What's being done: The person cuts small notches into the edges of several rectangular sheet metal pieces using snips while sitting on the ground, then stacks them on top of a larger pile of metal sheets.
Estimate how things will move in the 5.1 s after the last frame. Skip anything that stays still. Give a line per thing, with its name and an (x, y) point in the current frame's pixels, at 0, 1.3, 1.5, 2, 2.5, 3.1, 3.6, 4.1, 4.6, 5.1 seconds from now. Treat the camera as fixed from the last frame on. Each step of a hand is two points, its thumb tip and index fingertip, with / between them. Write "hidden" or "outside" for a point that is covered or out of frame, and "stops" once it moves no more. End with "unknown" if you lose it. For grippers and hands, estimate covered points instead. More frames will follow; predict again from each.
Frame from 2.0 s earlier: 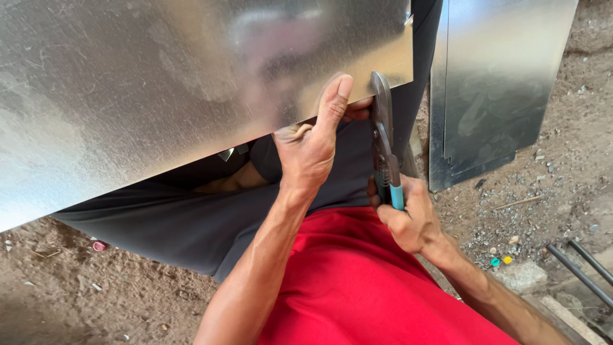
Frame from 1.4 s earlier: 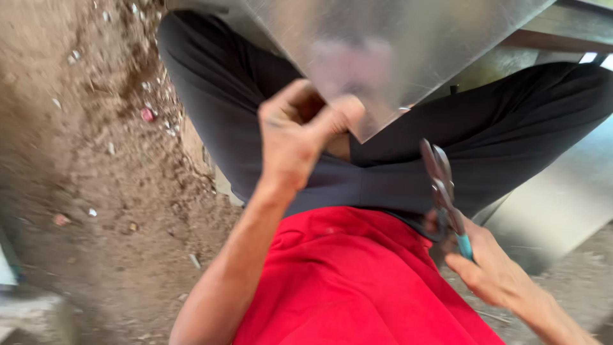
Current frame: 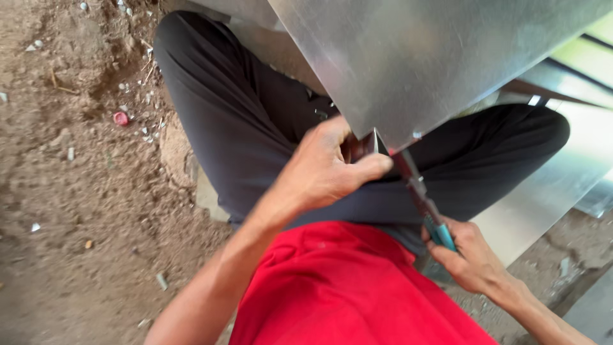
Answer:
tin snips with teal handles: (420, 196) (462, 191) (467, 189) (458, 184) (466, 198) (476, 190) (453, 196) (427, 184) (408, 175) (448, 205)
rectangular shiny metal sheet: (421, 48) (377, 12) (364, 15) (368, 20) outside outside outside (451, 8) (574, 220) (540, 184)
left hand: (379, 164)/(372, 149) (509, 148)/(499, 114) (493, 150)/(490, 124) (511, 148)/(509, 137) (544, 140)/(525, 136) (491, 156)/(471, 151) (454, 194)/(458, 138) (525, 244)/(523, 225) (551, 269)/(567, 220) outside/(517, 320)
right hand: (431, 244)/(429, 236) (431, 242)/(430, 196) (437, 237)/(440, 193) (428, 213)/(421, 206) (445, 240)/(441, 233) (452, 228)/(449, 217) (441, 230)/(440, 218) (415, 226)/(414, 208) (382, 216)/(386, 205) (419, 234)/(410, 221)

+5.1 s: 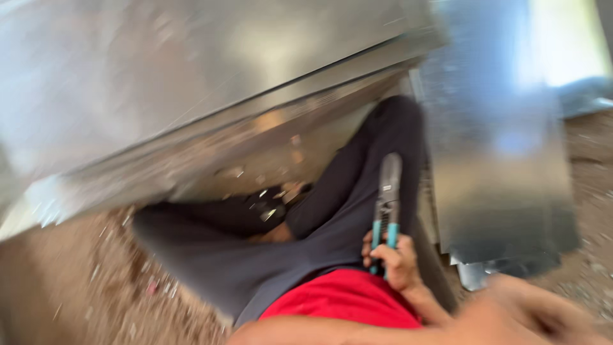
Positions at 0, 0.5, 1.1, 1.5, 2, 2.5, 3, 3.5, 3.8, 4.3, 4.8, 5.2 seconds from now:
tin snips with teal handles: (387, 211) (398, 193) (364, 198) (337, 208) (262, 211) (269, 213) (337, 197) (345, 201) (347, 202) (341, 190) (344, 188) (358, 184)
rectangular shiny metal sheet: (182, 67) (182, 67) (209, 58) (185, 100) (196, 124) (196, 138) (196, 163) (222, 159) (222, 160) (223, 166) (220, 163) (151, 167)
left hand: (492, 307)/(489, 285) (330, 226)/(330, 214) (22, 188)/(35, 186) (140, 228)/(140, 236) (172, 204)/(181, 194) (142, 182)/(158, 196) (231, 185)/(234, 169) (293, 166)/(306, 162) (299, 174)/(301, 166) (308, 185)/(309, 178) (305, 189)/(311, 180) (184, 220)/(184, 213)
right hand: (377, 250)/(367, 243) (390, 235)/(379, 225) (368, 237)/(361, 231) (341, 248)/(333, 241) (279, 259)/(270, 240) (286, 254)/(284, 252) (341, 256)/(331, 237) (346, 260)/(332, 222) (347, 252)/(337, 229) (343, 241)/(335, 228) (335, 235)/(330, 227) (364, 221)/(365, 216)

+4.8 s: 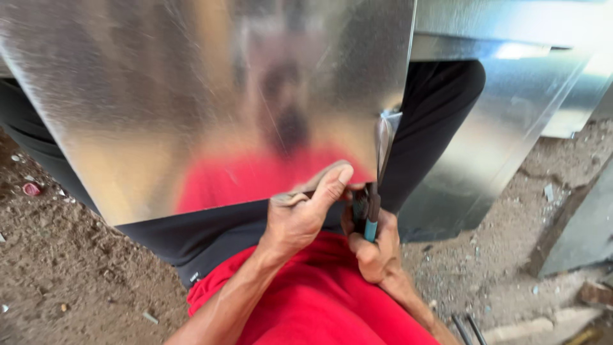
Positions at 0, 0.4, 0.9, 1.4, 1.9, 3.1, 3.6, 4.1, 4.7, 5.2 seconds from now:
tin snips with teal handles: (376, 184) (384, 176) (262, 179) (273, 171) (290, 203) (345, 195) (397, 199) (391, 197) (389, 205) (382, 201)
rectangular shiny metal sheet: (220, 101) (110, 91) (102, 99) (102, 110) (140, 102) (181, 71) (139, 75) (279, 57) (284, 70) (293, 92)
left hand: (340, 179)/(343, 163) (167, 197)/(165, 182) (134, 213)/(103, 169) (143, 220)/(116, 179) (180, 204)/(160, 167) (204, 154)/(184, 131) (157, 173)/(171, 149) (374, 150)/(389, 145) (382, 157)/(380, 142) (366, 168)/(338, 126)
right hand: (354, 236)/(346, 222) (378, 219)/(377, 211) (304, 243)/(267, 192) (311, 219)/(300, 208) (313, 277)/(284, 227) (359, 250)/(350, 242) (386, 237)/(376, 229) (378, 256)/(366, 215) (372, 257)/(365, 231) (370, 252)/(364, 240)

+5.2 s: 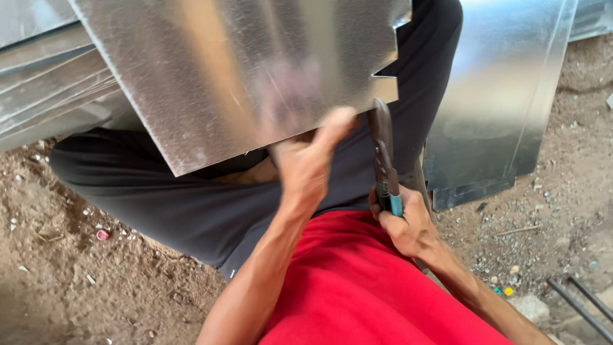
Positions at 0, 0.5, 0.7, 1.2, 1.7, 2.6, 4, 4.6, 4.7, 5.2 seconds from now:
tin snips with teal handles: (385, 161) (309, 193) (297, 185) (335, 180) (361, 186) (269, 150) (364, 161) (325, 148) (327, 146) (386, 158)
rectangular shiny metal sheet: (249, 67) (291, 72) (282, 69) (256, 60) outside (129, 80) (256, 27) (241, 56) (247, 55) (254, 45)
left hand: (338, 119)/(302, 89) (225, 178)/(220, 159) (220, 174)/(197, 171) (159, 114)/(178, 122) (335, 116)/(328, 93) (164, 206)/(154, 209) (264, 114)/(281, 106) (196, 147)/(213, 139) (195, 140)/(203, 139) (259, 90)/(264, 134)
right hand: (386, 214)/(378, 204) (345, 242)/(322, 216) (334, 235)/(310, 208) (368, 213)/(366, 210) (367, 209)/(367, 204) (319, 172)/(296, 157) (387, 201)/(382, 195) (358, 185)/(350, 179) (362, 184)/(358, 181) (393, 212)/(380, 190)

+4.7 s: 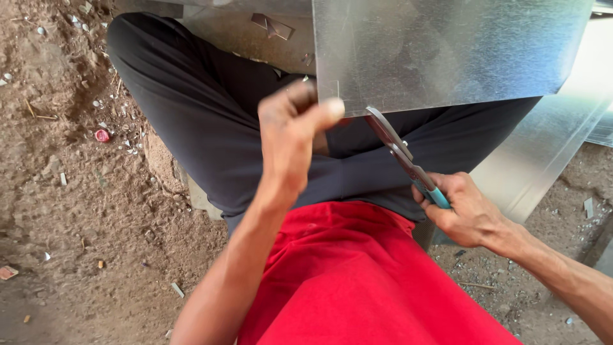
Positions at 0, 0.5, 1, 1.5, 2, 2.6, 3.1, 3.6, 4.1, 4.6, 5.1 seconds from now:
tin snips with teal handles: (408, 161) (449, 194) (457, 177) (450, 179) (405, 171) (394, 157) (395, 160) (417, 176) (420, 185) (425, 180) (447, 194)
rectangular shiny metal sheet: (445, 50) (411, 45) (378, 27) (367, 32) (375, 28) (373, 35) (362, 33) (334, 30) (311, 11) outside outside
left hand: (338, 103)/(339, 105) (402, 84)/(379, 125) (485, 114)/(480, 111) (490, 114)/(484, 109) (351, 125)/(330, 80) (345, 124)/(323, 78) (314, 95)/(327, 106) (311, 97)/(316, 97) (302, 95)/(301, 88) (295, 119)/(300, 109) (321, 80)/(334, 67)
right hand: (430, 207)/(424, 203) (441, 244)/(430, 220) (436, 230)/(423, 203) (425, 230)/(419, 223) (425, 223)/(391, 177) (430, 216)/(392, 174) (413, 199)/(414, 195) (419, 228)/(416, 224) (416, 233)/(412, 227) (417, 230)/(411, 223) (422, 229)/(418, 219)

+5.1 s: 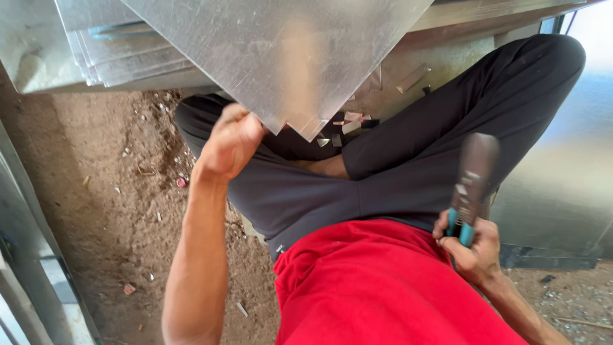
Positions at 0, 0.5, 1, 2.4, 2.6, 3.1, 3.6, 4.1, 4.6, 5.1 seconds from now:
tin snips with teal handles: (467, 196) (455, 182) (464, 166) (430, 224) (424, 174) (430, 173) (450, 178) (418, 165) (341, 170) (345, 166)
rectangular shiny metal sheet: (283, 48) (298, 45) (304, 62) (331, 36) (555, 129) outside outside stops
rectangular shiny metal sheet: hidden hidden hidden hidden outside outside outside outside (330, 24) (312, 46)
left hand: (262, 121)/(277, 106) (474, 104)/(485, 104) (460, 117)/(466, 110) (481, 183)/(470, 169) (538, 242)/(532, 217) (600, 226)/(597, 216) outside (262, 96)/(223, 71) (270, 138)/(267, 118) (254, 116)/(259, 115)
right hand: (444, 238)/(438, 229) (437, 237)/(422, 195) (441, 223)/(431, 194) (428, 231)/(425, 224) (425, 228)/(422, 225) (424, 228)/(421, 226) (446, 223)/(436, 217) (422, 217)/(413, 206) (357, 231)/(342, 208) (359, 216)/(355, 210)

